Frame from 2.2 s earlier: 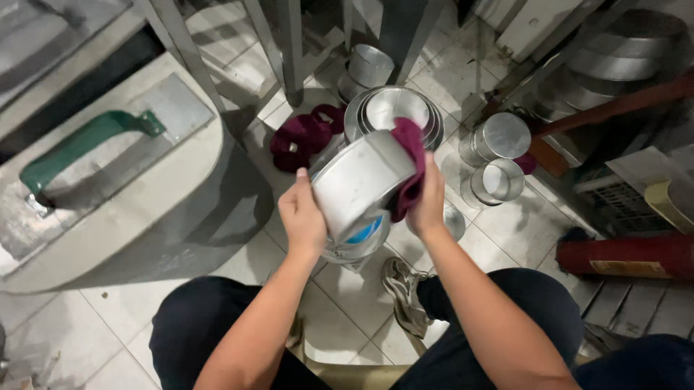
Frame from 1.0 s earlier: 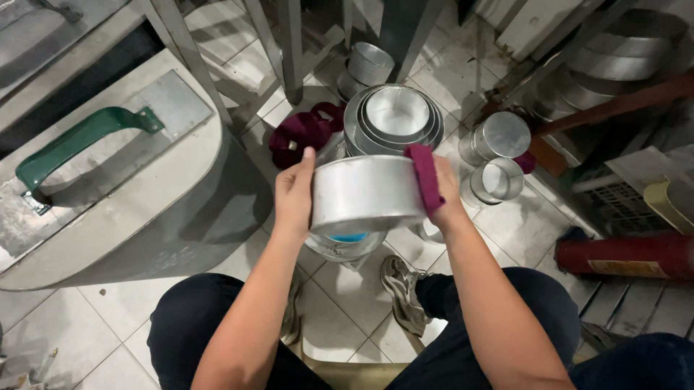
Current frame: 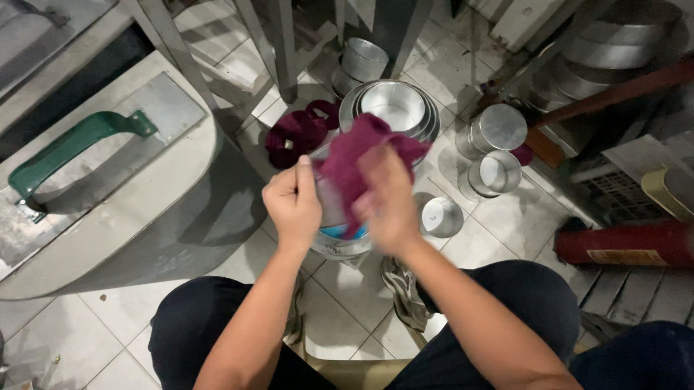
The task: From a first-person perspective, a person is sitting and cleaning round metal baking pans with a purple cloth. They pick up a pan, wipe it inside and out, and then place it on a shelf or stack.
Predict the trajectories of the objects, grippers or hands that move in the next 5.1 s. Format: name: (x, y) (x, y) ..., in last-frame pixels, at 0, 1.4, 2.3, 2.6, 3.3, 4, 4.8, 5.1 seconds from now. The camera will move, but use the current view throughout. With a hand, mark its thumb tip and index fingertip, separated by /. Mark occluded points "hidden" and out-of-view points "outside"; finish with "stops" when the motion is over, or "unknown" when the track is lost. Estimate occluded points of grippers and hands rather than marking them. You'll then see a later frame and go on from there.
round aluminum baking pan: (338, 190) (349, 182) (365, 197) (393, 163) (355, 171) (329, 158) (387, 188) (364, 168)
purple cloth: (360, 159) (431, 188) (401, 232) (391, 196) (375, 189) (383, 162) (405, 184) (355, 186)
left hand: (304, 166)/(311, 205) (286, 158)/(305, 156) (354, 205)/(333, 151) (373, 200)/(342, 157) (343, 170)/(311, 143) (317, 166)/(279, 138) (387, 202)/(346, 164) (338, 174)/(310, 142)
right hand: (363, 212)/(374, 149) (413, 170)/(427, 156) (386, 211)/(378, 221) (376, 223)/(368, 228) (354, 226)/(361, 224) (458, 145)/(408, 151) (371, 182)/(359, 193) (354, 226)/(355, 224)

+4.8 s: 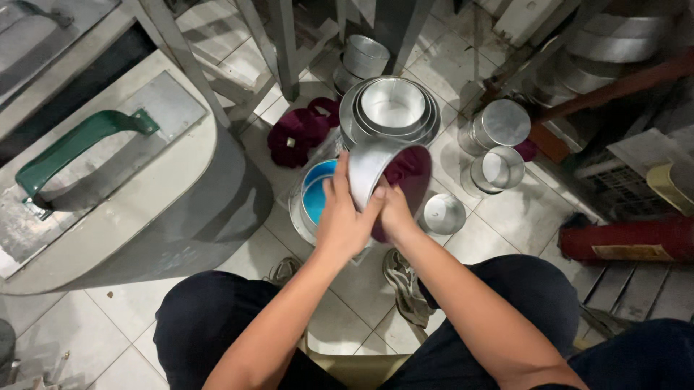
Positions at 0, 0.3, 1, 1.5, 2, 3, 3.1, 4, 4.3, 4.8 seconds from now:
round aluminum baking pan: (385, 182) (362, 163) (373, 165) (356, 161) (372, 157) (442, 222) (452, 217) (417, 238) (427, 237) (438, 234)
purple cloth: (404, 179) (354, 181) (359, 179) (348, 192) (362, 188) (467, 277) (467, 271) (455, 278) (439, 275) (441, 272)
small round aluminum pan: (444, 213) (444, 213) (444, 213) (444, 213) (444, 213) (444, 213) (444, 213) (446, 238) (432, 235) (441, 236)
left hand: (385, 196)/(345, 159) (335, 169)/(309, 137) (343, 173)/(326, 135) (330, 168)/(306, 129) (341, 164)/(317, 137) (430, 207)/(413, 200) (428, 215)/(409, 211) (410, 248)/(397, 244) (409, 246)/(403, 242) (415, 263)/(409, 258)
right hand: (371, 177)/(358, 188) (354, 220)/(354, 219) (338, 223)/(328, 210) (344, 225)/(353, 233) (364, 215)/(368, 212) (469, 230)/(477, 234) (461, 235)/(471, 238) (461, 261)/(460, 271) (444, 258)/(444, 268) (451, 257)/(451, 267)

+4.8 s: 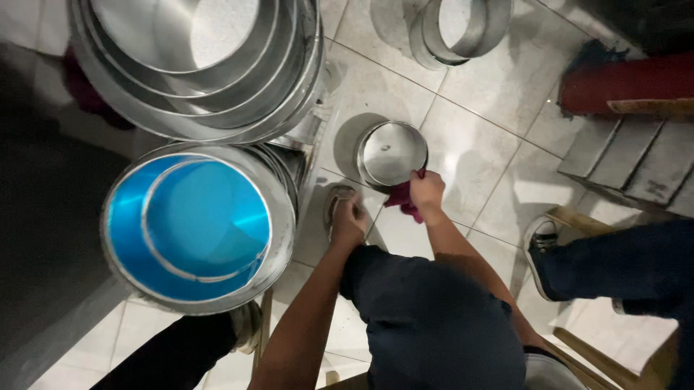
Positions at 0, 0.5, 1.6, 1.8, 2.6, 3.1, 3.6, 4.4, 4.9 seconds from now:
purple cloth: (403, 198) (424, 207) hidden hidden (177, 377) outside (181, 360) (276, 352) (338, 331)
round aluminum baking pan: (173, 17) (173, 17) outside outside (101, 381) (109, 333) (97, 351) (161, 375) (198, 310)
small round aluminum pan: (394, 153) (389, 180) stops
left hand: (364, 212)/(357, 200) (316, 151)/(331, 132) outside outside outside/(145, 381) (45, 356)/(84, 334) outside/(73, 329) (16, 382)/outside outside/(21, 338)
right hand: (411, 176)/(415, 186) (421, 199)/(426, 196) outside/(297, 382) unknown

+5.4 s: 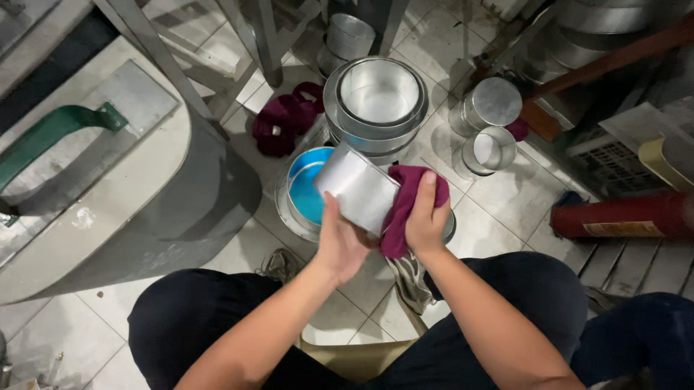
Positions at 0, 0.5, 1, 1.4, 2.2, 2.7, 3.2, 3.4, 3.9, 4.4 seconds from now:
purple cloth: (408, 204) (419, 162) (388, 170) (381, 167) (409, 178) (406, 193) (402, 196) (372, 204) (385, 217) (366, 203)
round aluminum baking pan: (359, 190) (338, 153) (365, 193) (355, 194) (354, 199) (371, 196) (371, 203) (355, 189) (351, 183) (376, 206)
left hand: (324, 189)/(340, 185) (364, 199)/(282, 128) (379, 251)/(364, 159) (358, 247)/(386, 185) (341, 174)/(347, 181) (345, 186)/(364, 193) (339, 193)/(359, 196) (323, 178)/(345, 179) (332, 169)/(336, 167) (289, 153)/(338, 160)
right hand: (430, 184)/(410, 205) (457, 147)/(428, 140) (400, 192)/(385, 163) (398, 201)/(392, 167) (365, 226)/(379, 219) (407, 175)/(396, 191) (372, 232)/(373, 227) (365, 235)/(370, 248) (377, 218)/(358, 224) (415, 160)/(399, 180)

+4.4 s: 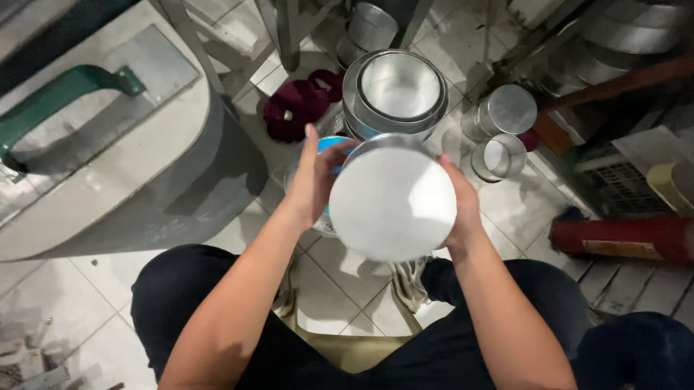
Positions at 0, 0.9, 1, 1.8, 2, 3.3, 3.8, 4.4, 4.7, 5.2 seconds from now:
purple cloth: (382, 194) (347, 156) (348, 157) (305, 143) (334, 158) (361, 158) (370, 178) (364, 167) (358, 158) (348, 173)
round aluminum baking pan: (393, 198) (324, 143) (316, 139) (272, 122) (282, 126) hidden hidden (326, 156) (324, 157) (320, 158)
left hand: (312, 135)/(356, 149) (298, 123)/(323, 131) (283, 122)/(309, 128) (257, 134)/(289, 141) (258, 126)/(292, 127) (317, 174)/(333, 205) (329, 162)/(329, 203) (286, 146)/(320, 163) (277, 142)/(308, 161) (277, 142)/(304, 154)
right hand: (439, 157)/(419, 174) (336, 231)/(344, 169) (355, 221)/(363, 163) (305, 189)/(316, 125) (346, 177)/(357, 135) (352, 209)/(332, 172) (343, 215)/(335, 185) (347, 204)/(355, 154) (344, 195)/(345, 146) (359, 175)/(353, 142)

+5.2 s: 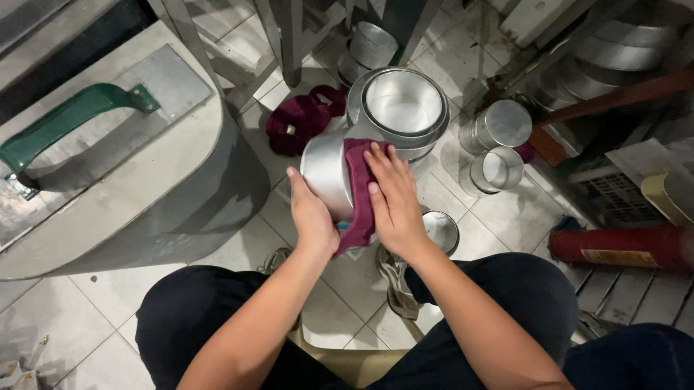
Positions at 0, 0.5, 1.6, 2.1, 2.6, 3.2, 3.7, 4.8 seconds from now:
purple cloth: (361, 190) (376, 180) (363, 191) (364, 183) (374, 182) (384, 191) (375, 210) (388, 191)
round aluminum baking pan: (334, 175) (344, 183) (343, 169) (340, 164) (344, 165) (351, 173) (343, 182) (358, 188)
left hand: (295, 161)/(316, 171) (313, 167)/(336, 174) (306, 163)/(330, 178) (289, 156)/(313, 172) (309, 153)/(333, 168) (355, 192)/(346, 221) (369, 198)/(354, 216) (335, 184)/(337, 223)
right hand: (372, 192)/(366, 160) (373, 206)/(381, 156) (352, 220)/(354, 171) (349, 234)/(340, 194) (367, 221)/(377, 168) (399, 179)/(391, 147) (387, 194)/(388, 153) (394, 181)/(391, 155)

